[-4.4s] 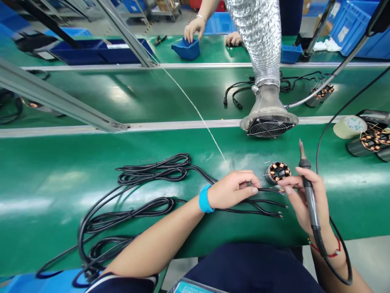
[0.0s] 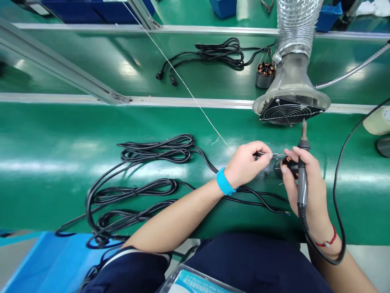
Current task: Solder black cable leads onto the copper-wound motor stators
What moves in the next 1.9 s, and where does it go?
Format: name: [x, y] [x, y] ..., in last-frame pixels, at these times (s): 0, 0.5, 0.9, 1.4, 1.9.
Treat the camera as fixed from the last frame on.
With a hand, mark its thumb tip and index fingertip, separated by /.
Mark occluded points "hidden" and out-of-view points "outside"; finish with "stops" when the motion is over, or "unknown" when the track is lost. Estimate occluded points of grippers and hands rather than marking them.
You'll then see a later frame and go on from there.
soldering iron: [302, 175] [302, 175] [305, 175] [322, 225] [315, 222]
left hand: [269, 155]/[271, 161] [272, 156]/[271, 163] [269, 163]/[271, 169] [265, 168]/[266, 174] [265, 168]/[266, 173]
right hand: [282, 168]/[289, 148] [281, 168]/[293, 150] [283, 169]/[298, 148] [302, 213]/[307, 208] [297, 212]/[302, 207]

